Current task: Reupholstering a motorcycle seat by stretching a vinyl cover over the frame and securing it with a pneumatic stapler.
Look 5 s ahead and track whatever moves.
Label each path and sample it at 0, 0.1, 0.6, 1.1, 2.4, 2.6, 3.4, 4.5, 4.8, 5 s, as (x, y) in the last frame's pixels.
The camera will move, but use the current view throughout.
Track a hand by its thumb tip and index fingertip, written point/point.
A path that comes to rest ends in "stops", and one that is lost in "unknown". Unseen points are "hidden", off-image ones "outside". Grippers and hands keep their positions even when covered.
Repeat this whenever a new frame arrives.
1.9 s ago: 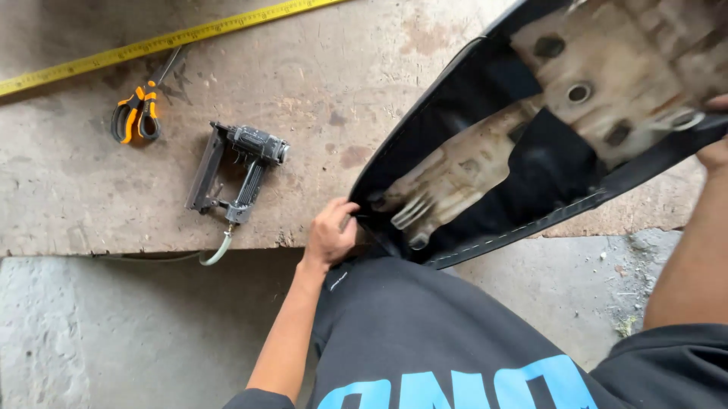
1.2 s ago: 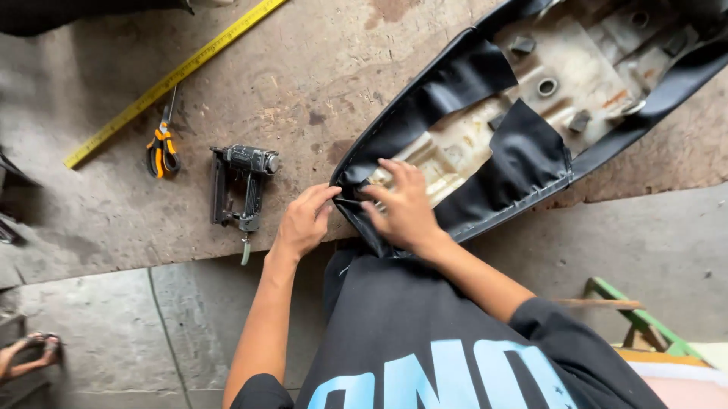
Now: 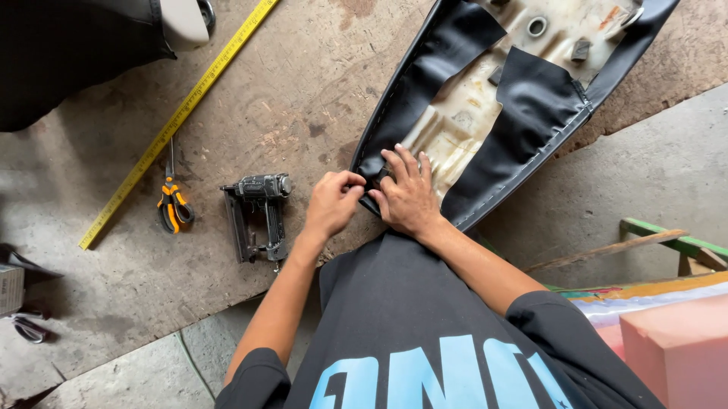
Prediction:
motorcycle seat with black vinyl cover: (506, 85) (505, 87) (499, 100) (493, 99) (478, 110) (477, 110) (477, 106) (466, 107) (472, 106) (476, 105)
left hand: (360, 189)/(364, 182) (347, 191)/(357, 181) (364, 199)/(366, 195) (361, 198)/(361, 192) (363, 202)/(363, 186) (361, 202)/(362, 189) (364, 201)/(356, 190) (366, 207)/(363, 189) (259, 178)/(248, 166) (204, 216)/(184, 217)
right hand: (368, 191)/(389, 190) (368, 190)/(390, 190) (367, 191)/(390, 190) (367, 202)/(386, 199) (374, 192)/(388, 192) (368, 193)/(386, 180) (365, 193)/(387, 194) (370, 190)/(390, 192) (387, 192)/(397, 195) (381, 190)/(398, 182)

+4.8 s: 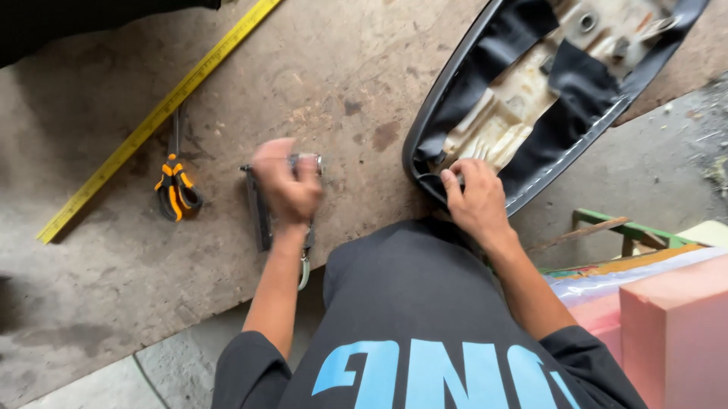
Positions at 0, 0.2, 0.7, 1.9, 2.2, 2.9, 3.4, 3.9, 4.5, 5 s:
motorcycle seat with black vinyl cover: (546, 85) (543, 86) (540, 96) (541, 96) (534, 96) (542, 99) (548, 98) (525, 123) (531, 121) (548, 127)
orange-handled scissors: (174, 173) (174, 173) (174, 174) (390, 195) (439, 173) (345, 196) (457, 95) (497, 140) (488, 152) (552, 87)
left hand: (307, 155)/(294, 141) (210, 203)/(187, 204) (184, 192)/(164, 194) (346, 233)/(330, 226) (394, 203)/(386, 216) (318, 241)/(297, 225) (452, 50)/(436, 56) (522, 92)/(508, 89) (525, 106)/(501, 108) (557, 81)/(528, 103)
right hand: (445, 172)/(452, 176) (435, 170)/(445, 163) (433, 177)/(440, 195) (446, 169)/(439, 171) (437, 183)/(436, 171) (443, 180)/(441, 175) (447, 179)/(449, 174) (447, 180)/(445, 178) (454, 178)/(454, 177) (461, 180)/(460, 183)

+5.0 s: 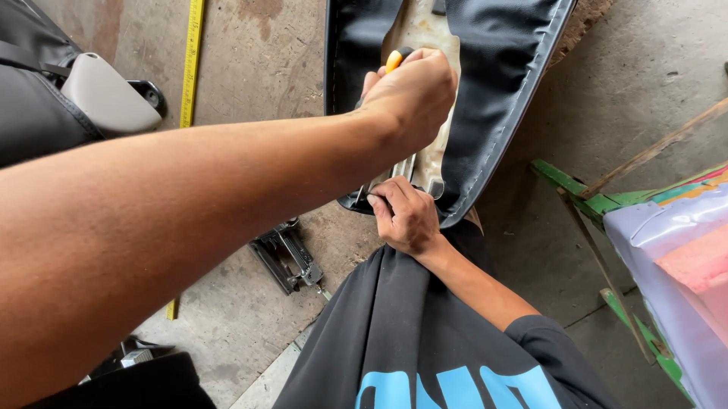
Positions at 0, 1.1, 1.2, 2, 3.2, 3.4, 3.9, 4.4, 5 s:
motorcycle seat with black vinyl cover: (457, 82) (436, 50) (436, 52) (430, 56) (420, 56) (426, 61) (417, 63) (410, 73) (407, 68)
orange-handled scissors: (394, 64) (255, 253) (260, 259) (245, 247) stops
pneumatic stapler: (284, 253) (284, 253) (284, 253) (275, 243) (329, 201) (327, 199) (333, 188) (334, 186) (297, 178)
left hand: (371, 71)/(373, 99) (276, 270)/(272, 273) (281, 271)/(276, 274) (303, 250)/(266, 240) (345, 222)/(342, 232) (346, 221)/(343, 229) (346, 205)/(338, 219) (354, 202)/(347, 211) (319, 199)/(303, 208)
right hand: (374, 195)/(376, 197) (350, 187)/(372, 185) (352, 183)/(376, 183) (358, 179)/(379, 171) (357, 173)/(367, 169) (358, 174)/(368, 169) (359, 173)/(365, 161) (361, 160)/(365, 163) (365, 190)/(367, 164)

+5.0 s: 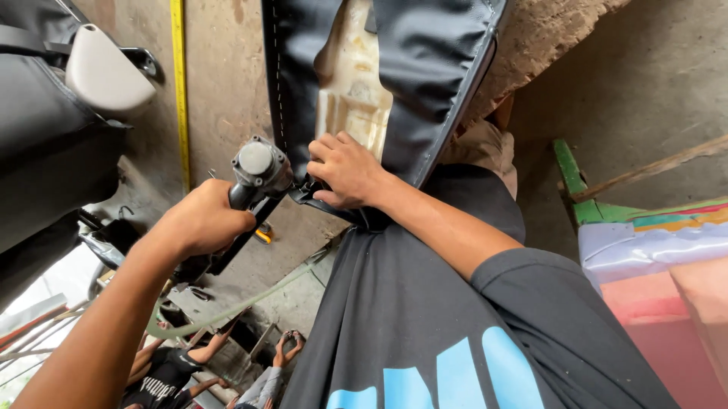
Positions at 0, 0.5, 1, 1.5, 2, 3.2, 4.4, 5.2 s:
motorcycle seat with black vinyl cover: (373, 82) (368, 89) (362, 95) (361, 91) (356, 74) (266, 166) (314, 140) (338, 121)
pneumatic stapler: (242, 199) (258, 208) (266, 203) (241, 210) (260, 247) (299, 224) stops
left hand: (251, 224)/(238, 230) (266, 230)/(259, 233) (271, 226)/(264, 232) (255, 228)/(251, 239) (259, 276)/(254, 254) (320, 239)/(288, 225) (303, 251)/(288, 240) (335, 235)/(319, 219)
right hand: (320, 197)/(322, 176) (312, 189)/(312, 165) (312, 185)/(313, 163) (314, 189)/(318, 170) (299, 202)/(327, 173) (324, 216)/(317, 208) (357, 219)/(362, 199) (358, 214)/(366, 207)

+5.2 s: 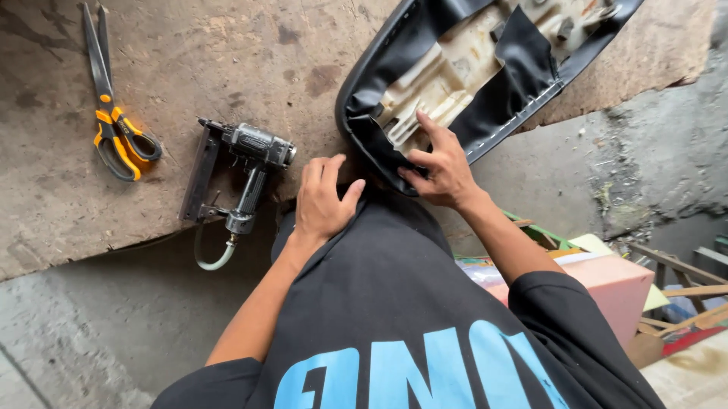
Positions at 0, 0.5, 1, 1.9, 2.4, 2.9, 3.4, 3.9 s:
motorcycle seat with black vinyl cover: (475, 70) (472, 77) (466, 85) (430, 87) (420, 81) (420, 81) (420, 87) (418, 87)
pneumatic stapler: (237, 173) (237, 173) (240, 171) (399, 166) (392, 167) (395, 163) (398, 170) (408, 170)
left hand: (360, 181)/(343, 157) (403, 179)/(374, 176) (276, 188)/(234, 158) (412, 180)/(409, 183) (404, 179)/(402, 182) (410, 179)/(406, 180) (411, 184)/(409, 185) (420, 185)/(419, 186)
right hand: (396, 168)/(413, 163) (399, 166)/(412, 165) (396, 174)/(415, 161) (388, 180)/(413, 134) (388, 186)/(405, 132) (394, 186)/(403, 138) (397, 182)/(404, 141) (396, 185)/(395, 160)

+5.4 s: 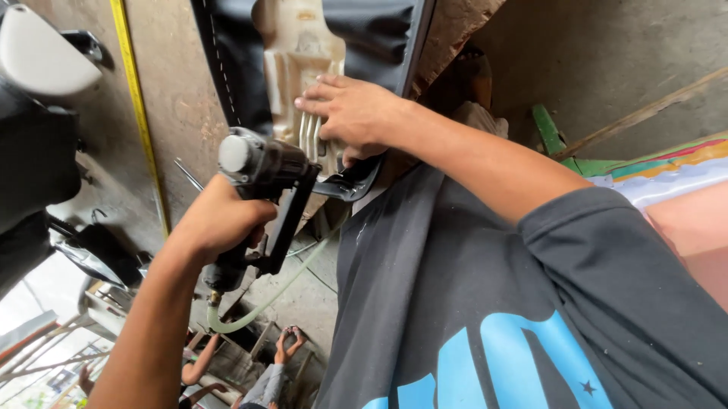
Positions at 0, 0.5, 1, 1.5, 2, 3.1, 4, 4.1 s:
motorcycle seat with black vinyl cover: (313, 70) (312, 77) (306, 68) (302, 54) (304, 58) (305, 48) stops
pneumatic stapler: (256, 202) (230, 219) (261, 186) (269, 180) (271, 178) (287, 179) (285, 185) (283, 184)
left hand: (274, 215)/(267, 226) (245, 232)/(234, 245) (276, 197)/(265, 203) (281, 188)/(273, 191) (284, 188)/(273, 190) (298, 190)/(290, 195) stops
right hand: (349, 164)/(328, 137) (334, 201)/(357, 178) (344, 185)/(356, 176) (347, 183)/(358, 176) (348, 180)/(358, 175) (350, 152)/(359, 175) (353, 129)/(370, 152) (355, 129)/(369, 153)

